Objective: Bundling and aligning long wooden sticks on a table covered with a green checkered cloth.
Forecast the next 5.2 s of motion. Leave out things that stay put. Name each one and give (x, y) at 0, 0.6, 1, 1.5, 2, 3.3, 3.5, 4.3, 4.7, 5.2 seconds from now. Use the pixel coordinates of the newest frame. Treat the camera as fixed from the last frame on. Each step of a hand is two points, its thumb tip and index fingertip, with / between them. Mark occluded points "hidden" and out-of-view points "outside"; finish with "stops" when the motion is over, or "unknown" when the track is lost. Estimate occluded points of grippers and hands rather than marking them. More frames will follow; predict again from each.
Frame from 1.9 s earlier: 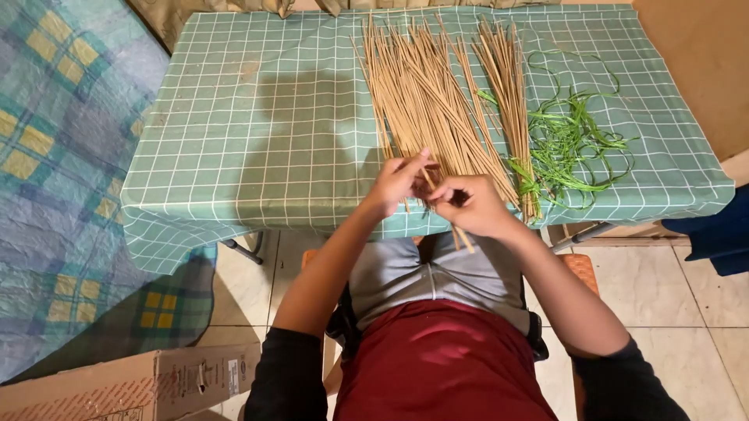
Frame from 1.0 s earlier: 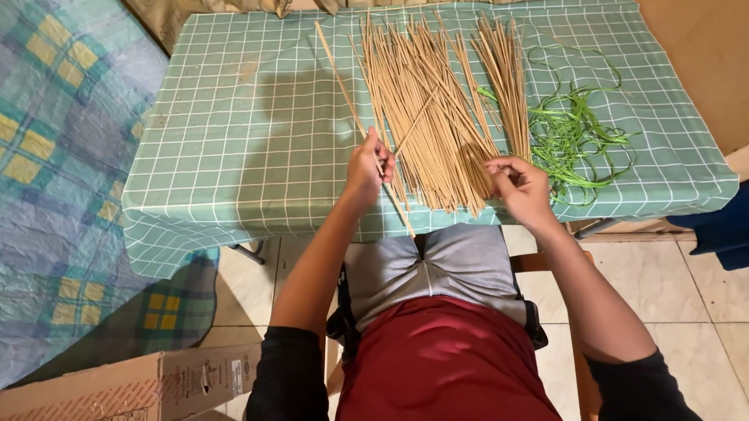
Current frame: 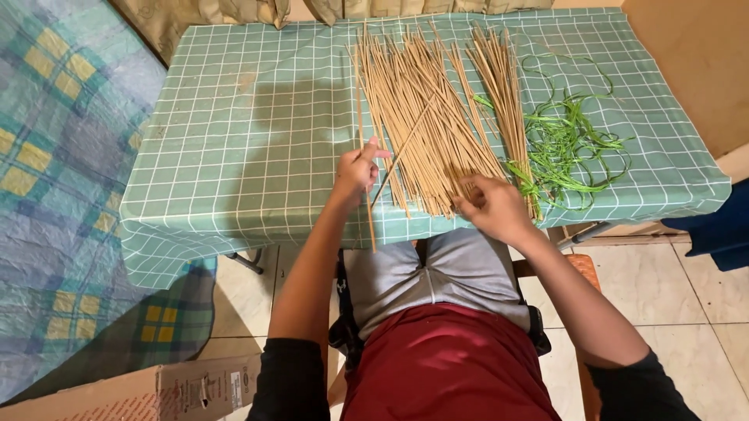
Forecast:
handful of long wooden sticks: (366, 146) (382, 152) (381, 150) (381, 150) (380, 146) (376, 154) stops
left hand: (373, 138)/(388, 155) (396, 175)/(387, 177) (393, 170)/(386, 173) (392, 171)/(384, 176) (390, 169)/(388, 173) (384, 149)/(381, 157) (386, 150)/(382, 157) (376, 148)/(378, 154) stops
right hand: (456, 206)/(460, 187) (470, 201)/(467, 197) (482, 197)/(475, 194) (487, 194)/(482, 193) (489, 190)/(483, 190) (473, 189)/(469, 169) (474, 188)/(473, 171) stops

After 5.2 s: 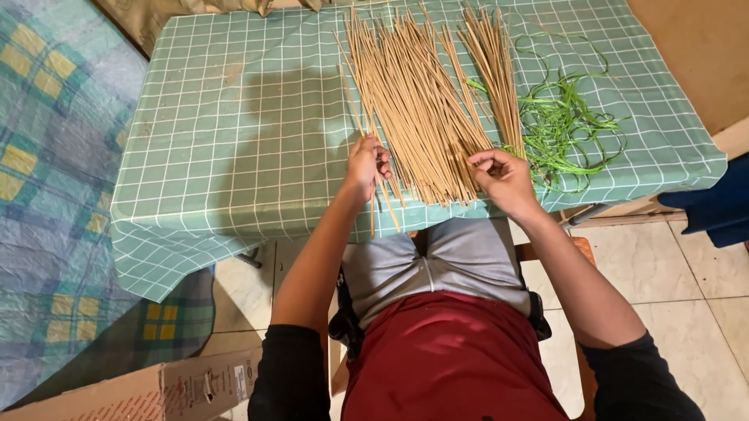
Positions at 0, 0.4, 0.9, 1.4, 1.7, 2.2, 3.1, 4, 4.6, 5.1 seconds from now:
handful of long wooden sticks: (367, 143) (358, 142) (361, 142) (353, 141) (352, 136) (356, 137) stops
left hand: (369, 134)/(374, 142) (360, 134)/(366, 141) (362, 134)/(368, 141) (354, 133)/(359, 139) (355, 134)/(362, 139) (358, 134)/(369, 140) stops

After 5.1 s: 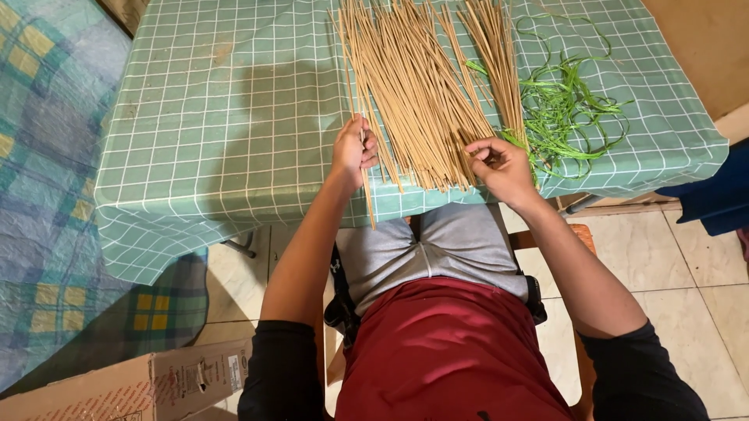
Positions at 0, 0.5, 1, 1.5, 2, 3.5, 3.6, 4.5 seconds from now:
handful of long wooden sticks: (355, 117) (353, 116) (358, 117) (390, 129) (368, 115) (356, 56) (355, 56) (349, 64)
left hand: (355, 116)/(364, 127) (353, 114)/(362, 126) (355, 111)/(366, 125) (394, 126)/(410, 128) (368, 120)/(387, 115) (389, 128)/(401, 142) (389, 126)/(399, 141) (366, 121)/(387, 128)
right hand: (472, 162)/(468, 147) (470, 164)/(467, 149) (471, 162)/(467, 147) (440, 180)/(435, 166) (454, 174)/(450, 172) (469, 249)/(470, 235) (488, 265)/(489, 250) (479, 169)/(478, 160)

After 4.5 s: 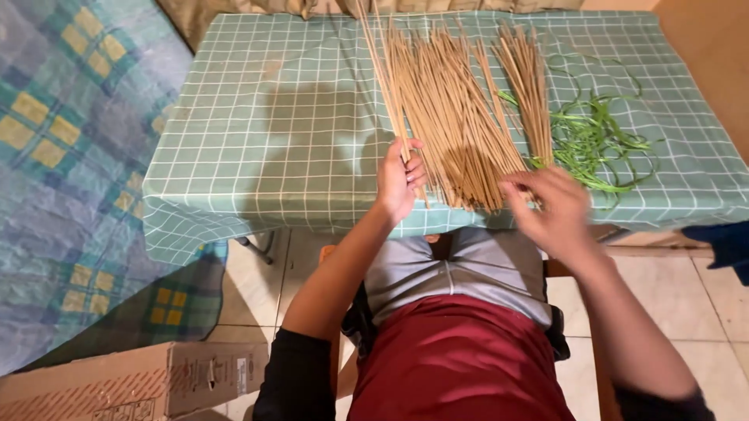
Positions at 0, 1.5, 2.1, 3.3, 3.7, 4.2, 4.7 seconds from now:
handful of long wooden sticks: (387, 88) (418, 106) (397, 97) (409, 94) (413, 101) (412, 97) (419, 85)
left hand: (398, 140)/(417, 148) (429, 154)/(449, 160) (408, 144)/(420, 152) (415, 148)/(427, 171) (440, 156)/(448, 169) (436, 158)/(447, 171) (417, 149)/(432, 177)
right hand: (505, 192)/(504, 183) (461, 222)/(470, 200) (505, 197)/(498, 194) (483, 209)/(471, 198) (489, 224)/(479, 210) (448, 247)/(442, 227) (459, 235)/(460, 215)

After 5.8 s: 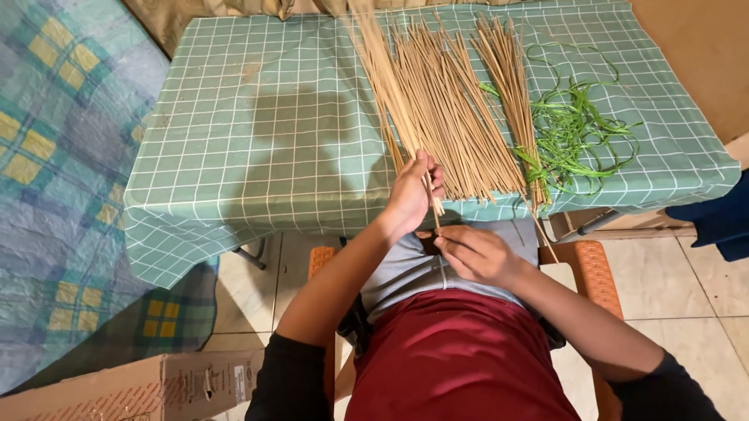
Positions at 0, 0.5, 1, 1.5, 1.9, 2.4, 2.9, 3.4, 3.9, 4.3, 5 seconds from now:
handful of long wooden sticks: (398, 111) (419, 107) (396, 92) (398, 102) (397, 105) (409, 96) (387, 97) (395, 103) (409, 111) (435, 114) (406, 93)
left hand: (419, 149)/(434, 163) (417, 150)/(433, 181) (396, 141)/(412, 170) (424, 148)/(443, 163) (421, 151)/(430, 164) (413, 152)/(431, 176) (395, 146)/(415, 167) (418, 149)/(433, 165) (429, 154)/(435, 177) (421, 155)/(445, 187) (411, 150)/(428, 179)
right hand: (440, 242)/(443, 247) (441, 234)/(460, 226) (484, 197)/(477, 196) (453, 236)/(447, 230) (433, 246)/(429, 235) (461, 222)/(471, 210) (499, 207)/(501, 207) (488, 222)/(493, 228) (443, 265)/(446, 263) (447, 239)/(455, 238) (525, 232)/(556, 230)

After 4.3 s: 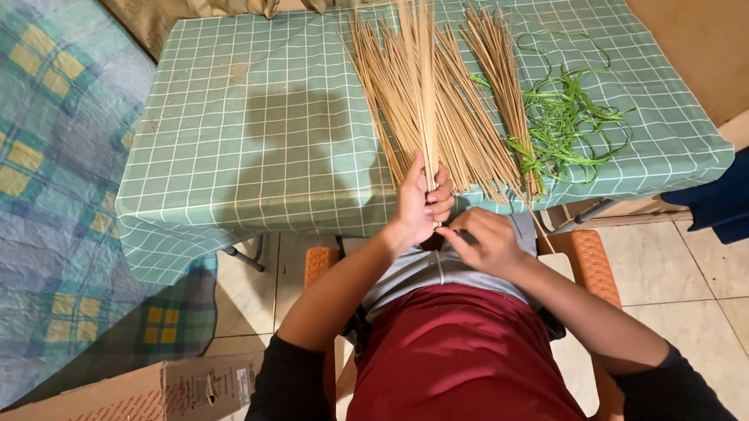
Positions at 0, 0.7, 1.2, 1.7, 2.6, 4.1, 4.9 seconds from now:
handful of long wooden sticks: (426, 108) (396, 87) (391, 90) (405, 82) (407, 95) (360, 51) (338, 51)
left hand: (414, 150)/(440, 181) (404, 145)/(422, 174) (400, 144)/(423, 163) (427, 153)/(435, 176) (400, 144)/(424, 175) (365, 140)/(378, 167) (359, 137)/(376, 164)
right hand: (444, 233)/(451, 232) (522, 223)/(553, 219) (503, 211)/(511, 221) (434, 223)/(442, 234) (435, 240)/(445, 236) (506, 227)/(504, 223) (476, 196)/(485, 191)

